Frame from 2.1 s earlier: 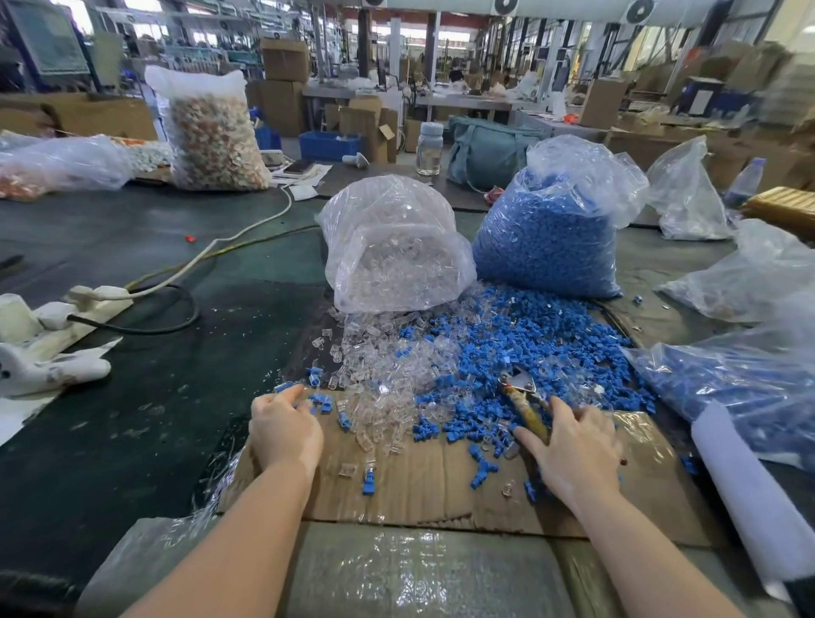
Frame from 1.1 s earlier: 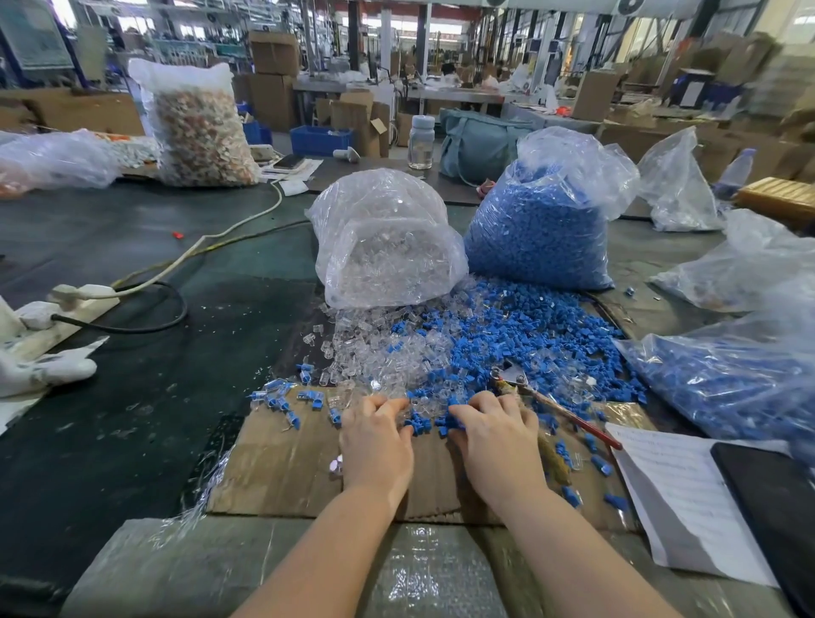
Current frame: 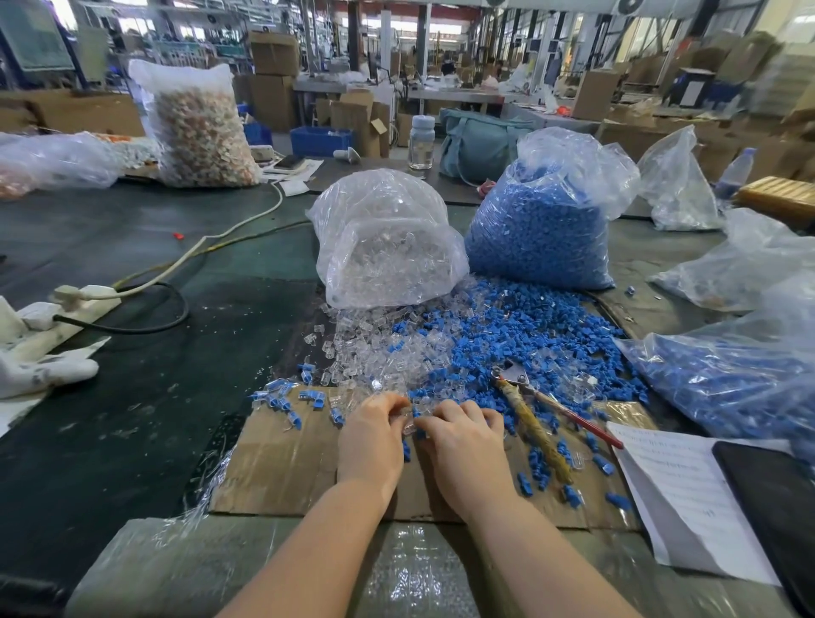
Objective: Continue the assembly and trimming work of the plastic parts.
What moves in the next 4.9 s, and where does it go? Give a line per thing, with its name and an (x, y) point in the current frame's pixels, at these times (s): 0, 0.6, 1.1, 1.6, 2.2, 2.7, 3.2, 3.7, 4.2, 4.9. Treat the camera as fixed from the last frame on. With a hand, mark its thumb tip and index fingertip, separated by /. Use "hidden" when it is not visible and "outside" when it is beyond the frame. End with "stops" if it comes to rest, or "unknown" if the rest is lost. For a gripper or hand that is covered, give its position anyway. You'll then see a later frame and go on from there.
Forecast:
cutting pliers with yellow and red handles: (540, 420) (540, 420) (540, 420) (540, 420) (540, 420) (540, 420) (540, 420) (540, 420) (524, 407) (446, 400)
small blue plastic connector: hidden hidden hidden hidden (445, 404) (435, 406) (435, 409) (429, 408) (417, 387) (401, 359)
small clear plastic cover: (409, 414) (421, 409) (432, 404) (429, 402) (434, 403) (428, 406) (430, 408) hidden hidden hidden
left hand: (399, 407)/(406, 389) (395, 393)/(405, 370) (431, 406)/(435, 394) (425, 397)/(430, 395) (430, 403)/(435, 397) (424, 402)/(432, 400) (427, 408)/(435, 405) (429, 403)/(432, 403) (422, 398)/(425, 394) (396, 364)/(395, 362)
right hand: (427, 451)/(417, 440) (425, 480)/(441, 454) (443, 400)/(433, 401) (455, 396)/(451, 400) (446, 398)/(449, 406) (436, 408)/(439, 407) (438, 410)/(429, 396) (449, 403)/(449, 379) (517, 414)/(554, 388) (445, 432)/(440, 421)

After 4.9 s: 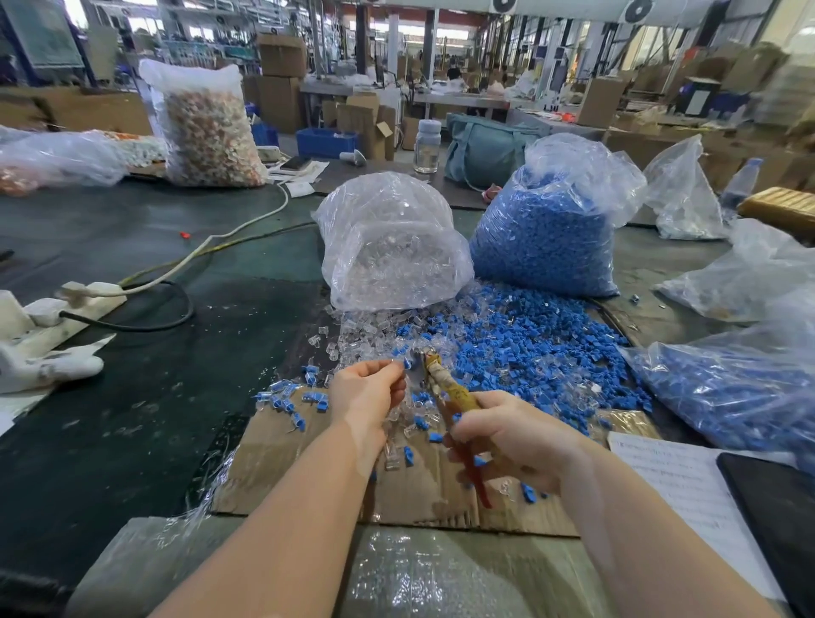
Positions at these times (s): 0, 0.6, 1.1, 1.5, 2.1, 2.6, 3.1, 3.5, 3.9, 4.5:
cutting pliers with yellow and red handles: (453, 405) (448, 410) (459, 407) (518, 407) (546, 423) stops
small blue plastic connector: hidden hidden hidden hidden hidden hidden (448, 429) (455, 424) (454, 419) (451, 412)
small clear plastic cover: hidden hidden hidden hidden hidden hidden hidden hidden (417, 393) (425, 407)
left hand: (401, 368)/(400, 366) (398, 368)/(397, 364) (388, 373)/(389, 370) (324, 385)/(329, 382) (402, 403)/(405, 397) (413, 424)/(410, 410) (424, 423)/(419, 412) (420, 411)/(417, 396) (418, 396)/(417, 368) (419, 411)/(422, 396)
right hand: (450, 437)/(444, 426) (468, 450)/(437, 427) (466, 465)/(444, 410) (499, 419)/(539, 380) (478, 408)/(485, 377) (443, 426)/(431, 423) (452, 419)/(448, 419) (465, 422)/(452, 414) (455, 413)/(458, 422) (452, 404)/(451, 407)

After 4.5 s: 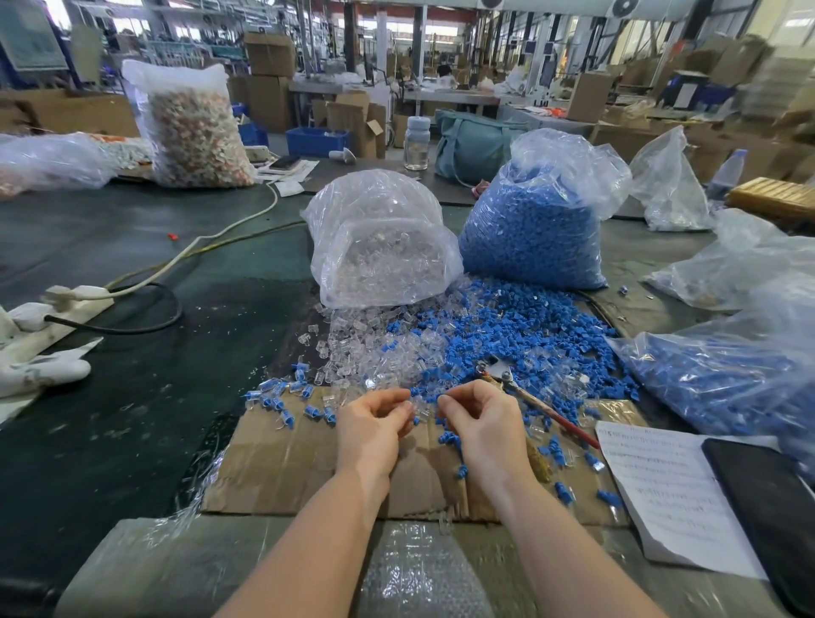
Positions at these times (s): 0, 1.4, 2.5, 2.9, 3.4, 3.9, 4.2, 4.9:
cutting pliers with yellow and red handles: (528, 413) (528, 413) (505, 403) (473, 377) (438, 401) (438, 403) (440, 404) (434, 408)
small blue plastic connector: (439, 405) (426, 413) (422, 407) (410, 387) (396, 362) (392, 362) stops
left hand: (408, 405)/(411, 390) (416, 407)/(422, 396) (417, 412)/(415, 400) (412, 392)/(409, 382) (391, 371)/(388, 361) (386, 369)/(382, 358) stops
right hand: (440, 397)/(438, 400) (424, 415)/(414, 396) (502, 412)/(535, 400) (476, 388)/(483, 409) (459, 456)/(436, 431) (460, 457)/(432, 431) (463, 462)/(435, 435) (454, 465)/(429, 434)

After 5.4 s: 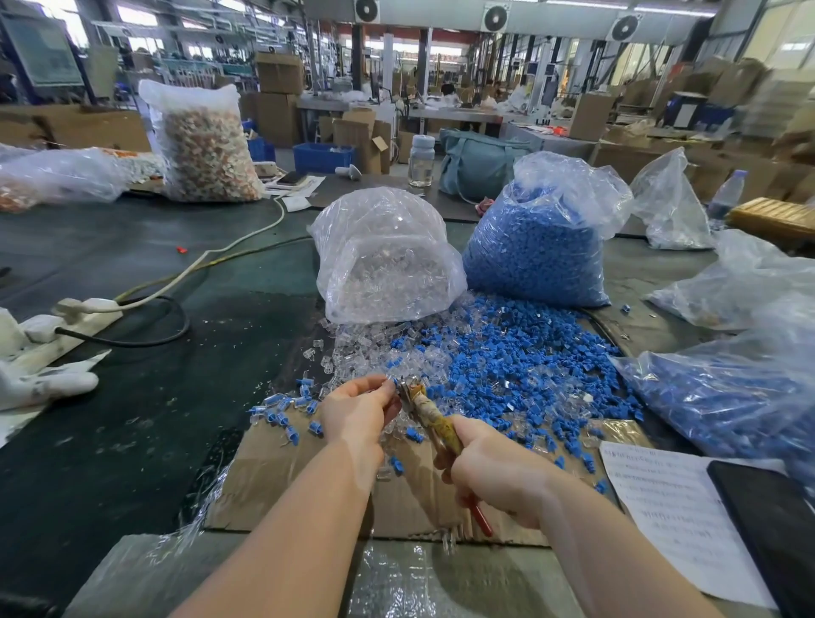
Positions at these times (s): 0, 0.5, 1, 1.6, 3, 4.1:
cutting pliers with yellow and red handles: (437, 428) (443, 426) (519, 422) (515, 419) (533, 445) (533, 445)
left hand: (389, 390)/(386, 379) (385, 392)/(382, 382) (293, 408)/(304, 398) (385, 424)/(384, 407) (445, 476)/(452, 469) (423, 454)/(432, 455)
right hand: (462, 469)/(440, 456) (462, 475)/(432, 437) (501, 432)/(538, 393) (505, 419)/(516, 389) (469, 466)/(468, 460) (473, 472)/(469, 473)

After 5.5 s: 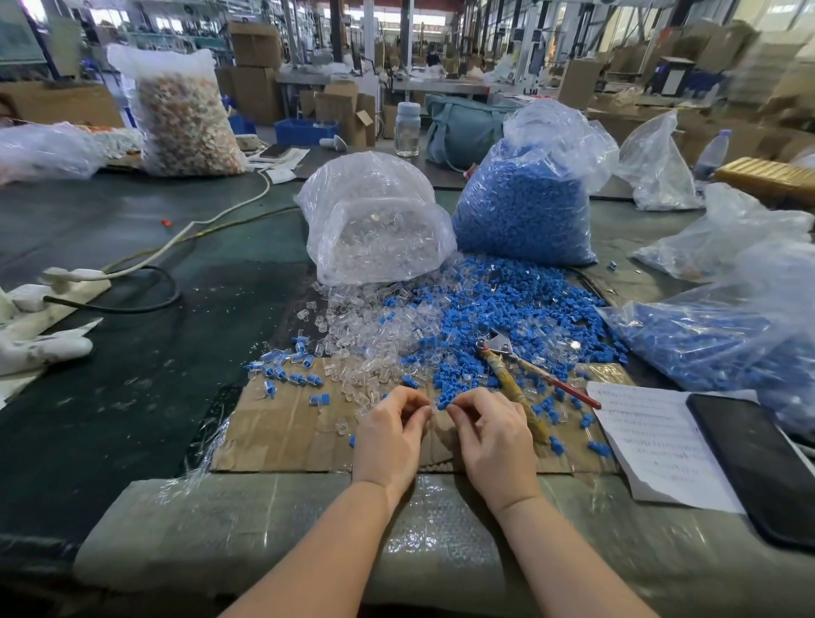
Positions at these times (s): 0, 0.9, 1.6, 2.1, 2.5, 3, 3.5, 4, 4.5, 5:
cutting pliers with yellow and red handles: (522, 385) (522, 385) (522, 385) (522, 385) (505, 370) (504, 366) (452, 363) stops
small blue plastic connector: (443, 404) (438, 410) (436, 411) (435, 412) (432, 409) (417, 370) (404, 335) stops
left hand: (430, 406)/(437, 405) (431, 407)/(439, 408) (428, 404)/(438, 405) (432, 408)/(436, 407) (428, 406)/(432, 402) (421, 377)/(423, 374) (397, 337)/(400, 333) (389, 333)/(393, 328) (392, 330)/(394, 326) (394, 337)/(394, 331)
right hand: (450, 410)/(453, 415) (437, 418)/(446, 426) (437, 422)/(437, 408) (438, 421)/(441, 399) (503, 372)/(537, 351) (504, 373)/(533, 371) (456, 374)/(449, 387) (473, 411)/(451, 393) (473, 413)/(444, 382) (476, 415)/(451, 392)

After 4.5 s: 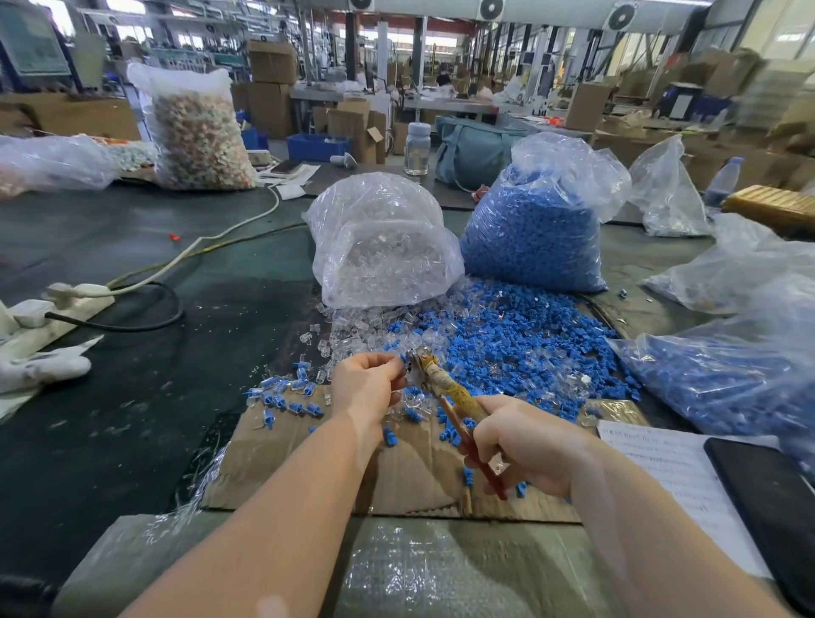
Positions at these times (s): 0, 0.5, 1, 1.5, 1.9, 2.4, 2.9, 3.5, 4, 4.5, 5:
cutting pliers with yellow and red handles: (455, 404) (456, 406) (454, 408) (451, 408) (451, 414) (449, 411) (461, 389) (513, 399) (534, 410) stops
small blue plastic connector: (404, 359) (404, 362) (404, 366) (400, 367) (404, 371) (399, 370) (363, 374) hidden hidden hidden hidden
left hand: (397, 361)/(399, 358) (399, 368)/(398, 363) (398, 372)/(397, 366) (391, 371)/(393, 366) (395, 378)/(399, 375) (392, 376)/(395, 371) (351, 370)/(357, 365) (316, 386)/(316, 371) (420, 410)/(421, 397) (434, 427)/(436, 414) (450, 439)/(444, 416)
right hand: (479, 456)/(450, 421) (483, 459)/(458, 433) (484, 462)/(448, 434) (483, 461)/(443, 432) (486, 462)/(437, 429) (470, 470)/(423, 414) (456, 426)/(448, 379) (503, 403)/(522, 378) (474, 418)/(461, 411) (466, 428)/(460, 429) (437, 419)/(430, 416)

